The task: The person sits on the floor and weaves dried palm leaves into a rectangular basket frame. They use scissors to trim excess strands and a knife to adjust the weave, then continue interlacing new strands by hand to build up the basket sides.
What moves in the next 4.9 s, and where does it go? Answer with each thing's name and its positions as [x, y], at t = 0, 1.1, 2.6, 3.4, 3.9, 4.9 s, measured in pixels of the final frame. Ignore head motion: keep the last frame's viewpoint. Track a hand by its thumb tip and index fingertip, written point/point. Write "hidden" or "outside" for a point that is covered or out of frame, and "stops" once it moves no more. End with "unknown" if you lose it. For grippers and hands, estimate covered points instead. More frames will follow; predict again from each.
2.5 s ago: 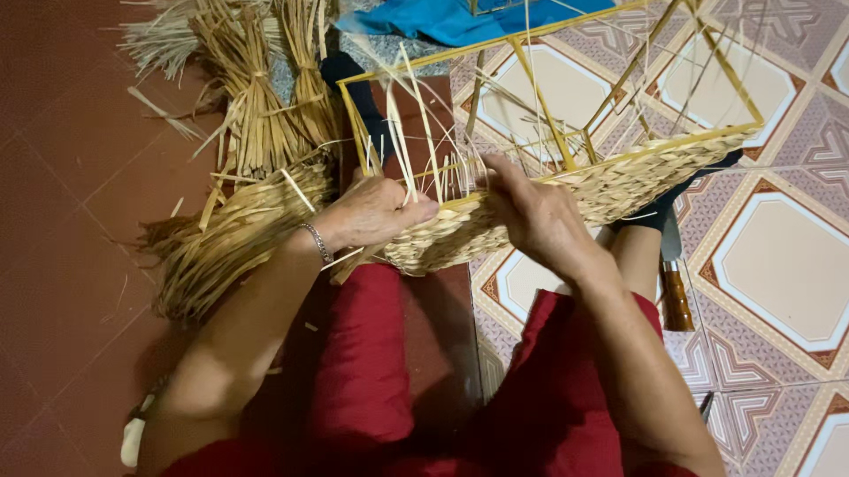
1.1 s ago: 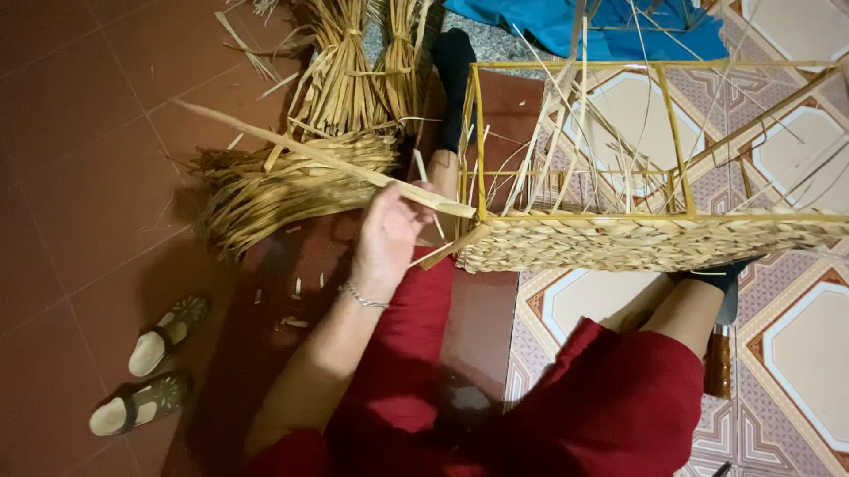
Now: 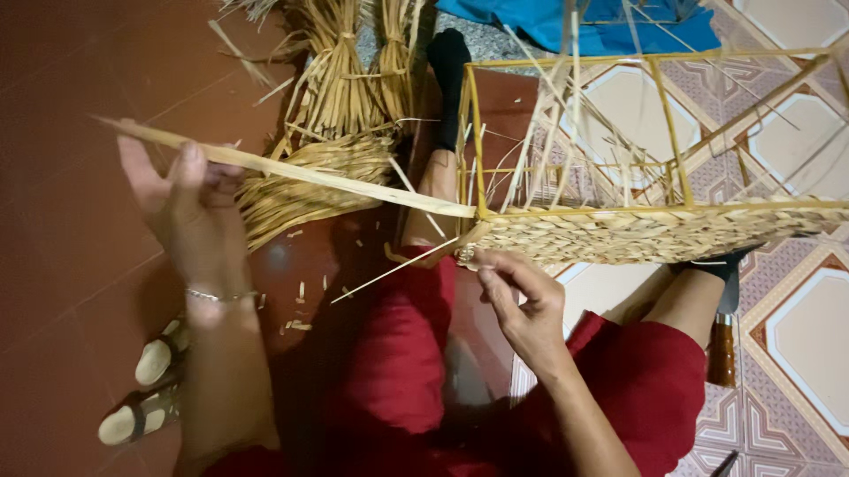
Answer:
long dried palm leaf strip: [292, 171] [427, 229] [317, 235] [300, 235] [318, 225] [319, 247]
left hand: [202, 143]/[125, 117] [418, 233]/[415, 231] [365, 163]/[392, 181] [458, 205]/[437, 193] [468, 219]/[465, 201] [473, 230]/[484, 223]
right hand: [482, 272]/[478, 253] [514, 250]/[508, 238] [508, 245]/[501, 261] [488, 249]/[494, 248] [492, 247]/[503, 248] [488, 248]/[503, 239]

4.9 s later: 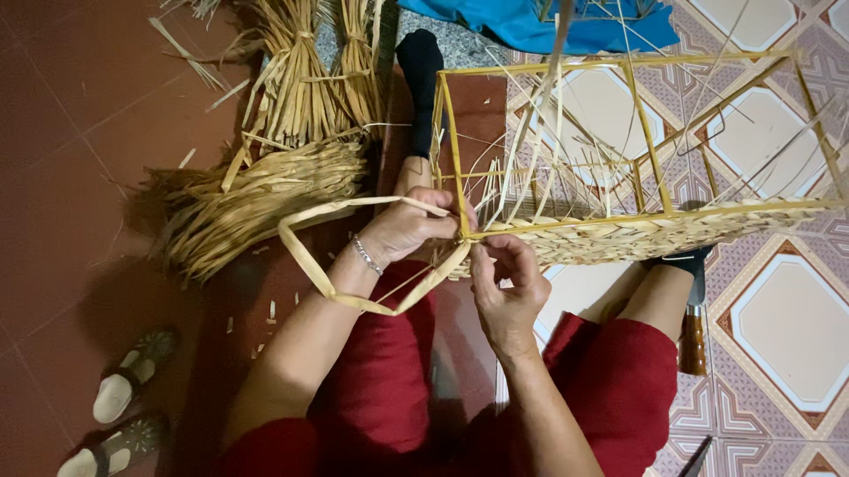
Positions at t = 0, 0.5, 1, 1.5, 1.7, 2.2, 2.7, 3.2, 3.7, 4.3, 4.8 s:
long dried palm leaf strip: [299, 252] [299, 258] [551, 265] [537, 258] [487, 246] [468, 272] [537, 280] [489, 242] [480, 228] [483, 247] [498, 256]
left hand: [460, 229]/[471, 222] [459, 233]/[473, 224] [442, 227]/[451, 210] [449, 276]/[444, 191] [446, 234]/[427, 187] [446, 187]/[458, 201] [454, 168]/[458, 197] [434, 246]/[428, 224] [421, 231]/[432, 220] [444, 226]/[433, 200] [493, 207]/[469, 218]
right hand: [476, 249]/[493, 240] [467, 240]/[481, 244] [651, 305]/[652, 319] [577, 286]/[591, 266] [492, 262]/[509, 251] [472, 304]/[471, 324] [612, 320]/[610, 335] [489, 275]/[518, 243] [470, 228]/[504, 238] [489, 258]/[499, 249] [507, 266]/[518, 263]

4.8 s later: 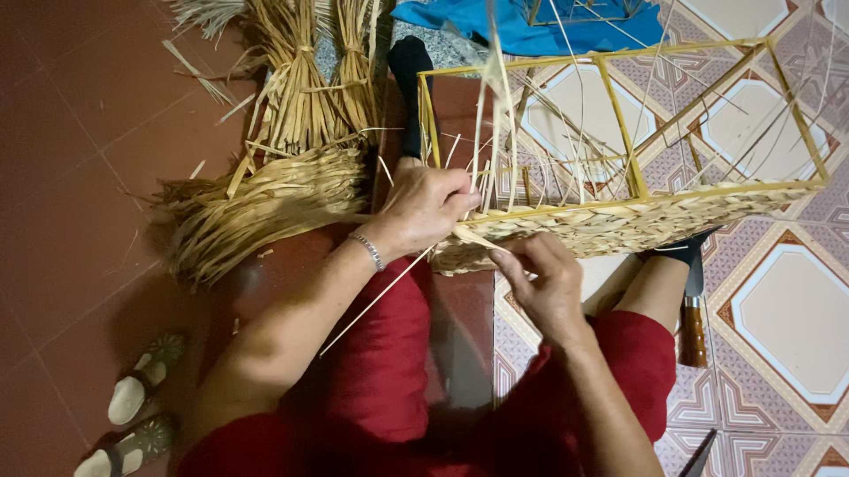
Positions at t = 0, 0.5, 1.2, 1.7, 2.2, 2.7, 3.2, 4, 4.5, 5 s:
rectangular woven basket frame: [617, 162] [598, 151] [598, 151] [598, 151] [598, 151] [598, 151] [598, 151] [598, 151] [598, 151] [605, 167]
long dried palm leaf strip: [488, 244] [473, 278] [465, 273] [462, 278] [456, 274] [408, 329] [379, 388] [459, 309] [540, 313] [549, 348]
left hand: [481, 197]/[459, 208] [458, 268]/[454, 265] [461, 283]/[464, 278] [457, 287]/[457, 284] [426, 272]/[430, 272] [350, 295]/[359, 301] [354, 342]/[380, 296] [470, 350]/[481, 337] [487, 320]/[494, 313] [430, 221]/[436, 200]
right hand: [497, 253]/[508, 250] [495, 319]/[497, 304] [478, 289]/[478, 285] [474, 291]/[474, 286] [488, 282]/[484, 282] [543, 240]/[548, 228] [599, 252]/[604, 249] [466, 396]/[448, 382] [596, 415]/[595, 404] [643, 357]/[617, 360]

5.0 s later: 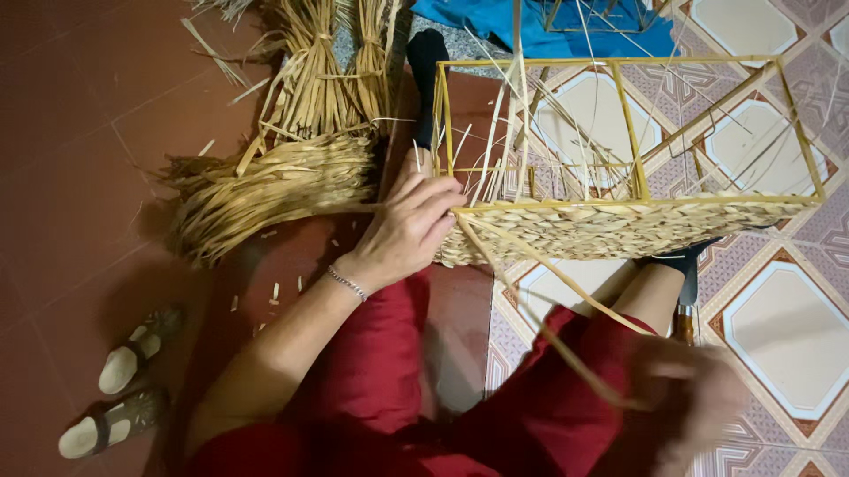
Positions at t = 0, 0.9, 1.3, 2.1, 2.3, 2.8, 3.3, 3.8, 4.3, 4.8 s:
long dried palm leaf strip: [557, 344] [451, 309] [475, 302] [482, 306] [473, 304] [535, 287] [503, 248] [501, 259] [479, 283] [548, 274]
left hand: [448, 213]/[455, 193] [454, 196]/[466, 187] [467, 192]/[476, 187] [465, 213]/[477, 210] [469, 214]/[475, 210] [465, 212]/[477, 206] [466, 228]/[477, 182] [462, 218]/[467, 205] [465, 211]/[469, 204] [487, 192]/[476, 198]
right hand: [651, 357]/[624, 359] [471, 262]/[475, 232] [482, 260]/[486, 226] [479, 243]/[485, 229] [475, 237]/[483, 240] [575, 333]/[587, 332] [507, 262]/[506, 246] [502, 285]/[509, 297] [482, 326]/[502, 337] [588, 307]/[594, 302]

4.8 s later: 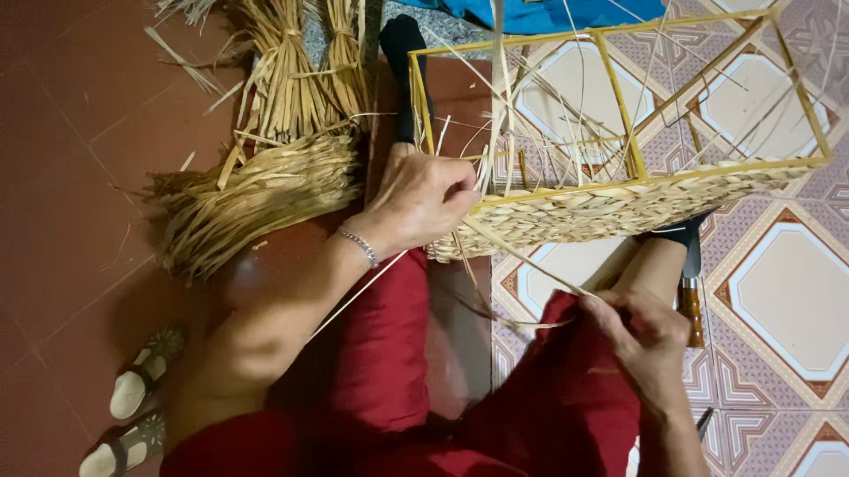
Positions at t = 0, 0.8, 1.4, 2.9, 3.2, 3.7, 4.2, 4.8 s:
long dried palm leaf strip: [544, 272] [598, 278] [620, 300] [528, 282] [532, 282] [527, 278] [540, 272] [562, 300]
black scissors: [702, 427] [702, 427] [702, 427] outside [668, 449] [657, 427] [675, 413] [660, 424]
left hand: [475, 191]/[464, 198] [429, 212]/[437, 201] [580, 312]/[602, 289] [649, 325]/[639, 327] [649, 322]/[639, 324] [641, 332]/[633, 333] [681, 375]/[692, 372] outside/[694, 469]
right hand: [588, 302]/[594, 296] [739, 401]/[759, 350] [719, 342]/[699, 334] outside outside/[657, 429] [673, 460]/[649, 404] [652, 427]/[677, 424] [547, 314]/[568, 296]

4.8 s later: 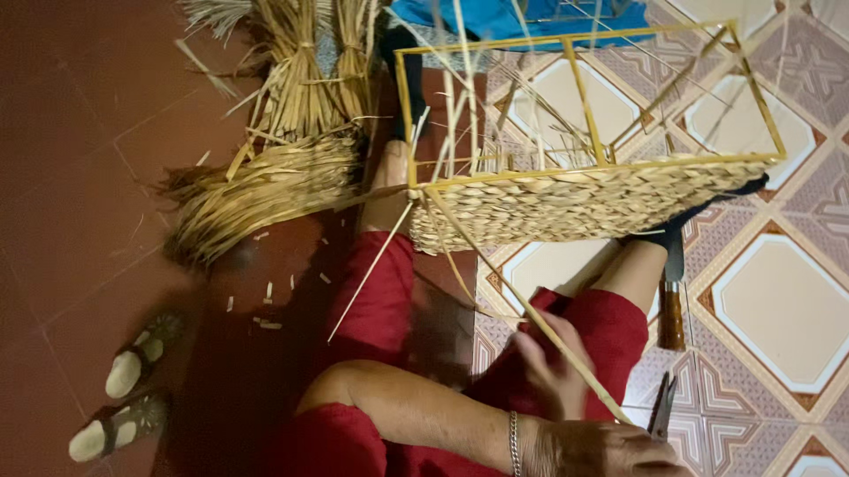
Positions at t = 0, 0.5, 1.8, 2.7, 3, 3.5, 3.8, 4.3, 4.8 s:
rectangular woven basket frame: [584, 143] [584, 143] [542, 163] [539, 164] [539, 163] stops
long dried palm leaf strip: [537, 318] [554, 285] [406, 329] [433, 325] [446, 321] [463, 320] [464, 317] [449, 329] [442, 325]
left hand: outside/[684, 472] outside/[535, 464] [382, 210]/[388, 207] [395, 233]/[410, 220] [402, 241]/[419, 227] [413, 245]/[414, 225] [406, 239]/[413, 229] [411, 240]/[420, 226] [408, 236]/[420, 231]
right hand: [525, 335]/[542, 313] [539, 273]/[546, 246] [428, 275]/[422, 248] [423, 285]/[417, 252] [422, 284]/[417, 253] [425, 280]/[425, 251] [419, 262]/[433, 246] [416, 255]/[434, 245] [418, 262]/[433, 255]

